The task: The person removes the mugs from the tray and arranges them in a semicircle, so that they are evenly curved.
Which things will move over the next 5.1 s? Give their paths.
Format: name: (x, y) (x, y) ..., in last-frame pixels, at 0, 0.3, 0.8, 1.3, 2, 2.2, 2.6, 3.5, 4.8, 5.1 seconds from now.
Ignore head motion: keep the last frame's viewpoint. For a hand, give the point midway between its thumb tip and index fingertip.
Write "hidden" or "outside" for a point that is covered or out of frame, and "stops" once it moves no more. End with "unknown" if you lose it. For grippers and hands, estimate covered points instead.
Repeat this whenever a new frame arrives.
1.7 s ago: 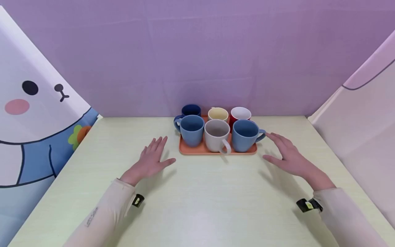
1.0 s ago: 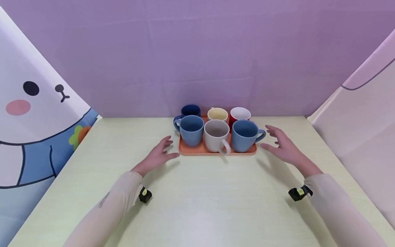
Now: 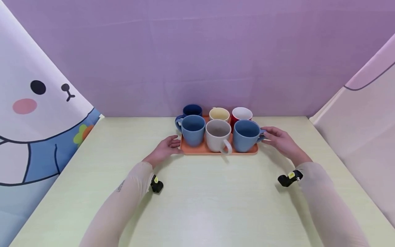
large blue mug: (246, 135) (246, 135) (246, 135) (246, 135) (248, 132) (249, 132) (252, 134) (255, 155) (251, 166) (251, 166)
right hand: (261, 132) (261, 132) (262, 132) (262, 133) (265, 132) (266, 132) (270, 133) (273, 151) (268, 160) (268, 160)

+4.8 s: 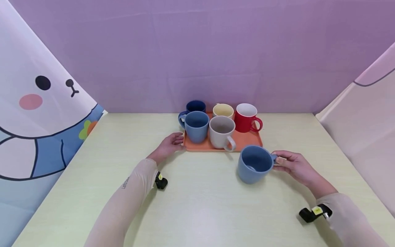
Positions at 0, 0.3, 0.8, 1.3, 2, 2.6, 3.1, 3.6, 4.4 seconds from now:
right hand: (273, 158) (273, 158) (273, 158) (275, 149) (272, 132) (266, 119) (262, 118) (256, 121) (258, 123)

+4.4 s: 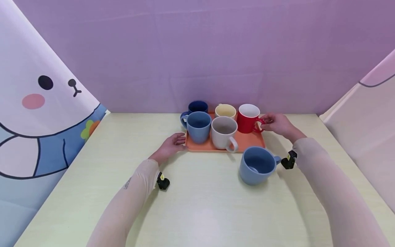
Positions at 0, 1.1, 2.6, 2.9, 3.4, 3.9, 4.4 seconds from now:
red mug with white inside: (249, 118) (251, 124) (282, 122) (283, 126) (282, 131) (278, 145) (272, 167)
right hand: (260, 124) (266, 126) (305, 126) (309, 130) (310, 135) (307, 147) (303, 169)

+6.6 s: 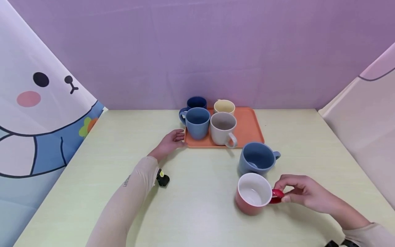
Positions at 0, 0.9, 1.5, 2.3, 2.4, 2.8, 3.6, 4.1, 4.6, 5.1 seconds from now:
right hand: (278, 198) (276, 200) (276, 200) (271, 165) (267, 159) (250, 139) (234, 135) (231, 140) stops

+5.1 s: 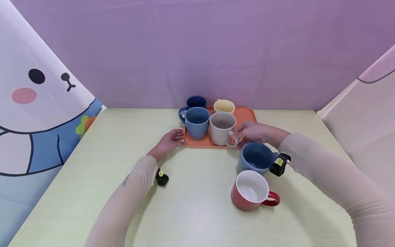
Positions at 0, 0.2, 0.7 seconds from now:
right hand: (231, 139) (232, 137) (236, 132)

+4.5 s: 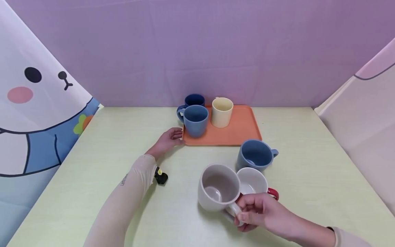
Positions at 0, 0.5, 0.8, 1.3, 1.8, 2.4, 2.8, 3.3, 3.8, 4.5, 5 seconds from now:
light grey mug: (219, 187) (218, 193) stops
right hand: (238, 218) (236, 223) (234, 223) (230, 228) (227, 229) (217, 227) (215, 229) (220, 231) (233, 223) (245, 175) (244, 141)

